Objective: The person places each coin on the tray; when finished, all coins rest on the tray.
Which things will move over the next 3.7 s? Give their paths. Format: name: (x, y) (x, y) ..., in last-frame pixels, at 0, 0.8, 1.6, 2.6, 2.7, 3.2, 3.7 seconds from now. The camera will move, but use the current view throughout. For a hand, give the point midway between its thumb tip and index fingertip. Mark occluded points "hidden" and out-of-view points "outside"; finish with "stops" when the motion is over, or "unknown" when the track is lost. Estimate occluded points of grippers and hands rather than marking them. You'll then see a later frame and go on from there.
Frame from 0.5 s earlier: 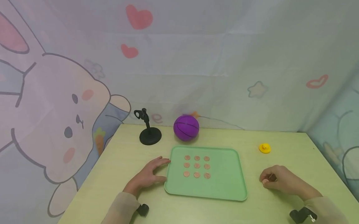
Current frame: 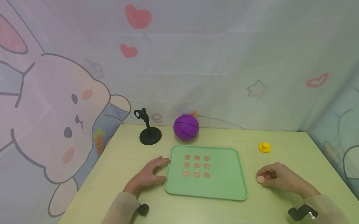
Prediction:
small copper coin: (261, 179) (237, 171) (206, 175) (190, 185) (189, 184) (188, 184) (186, 184)
right hand: (252, 176) (231, 167) (201, 171) (188, 181) stops

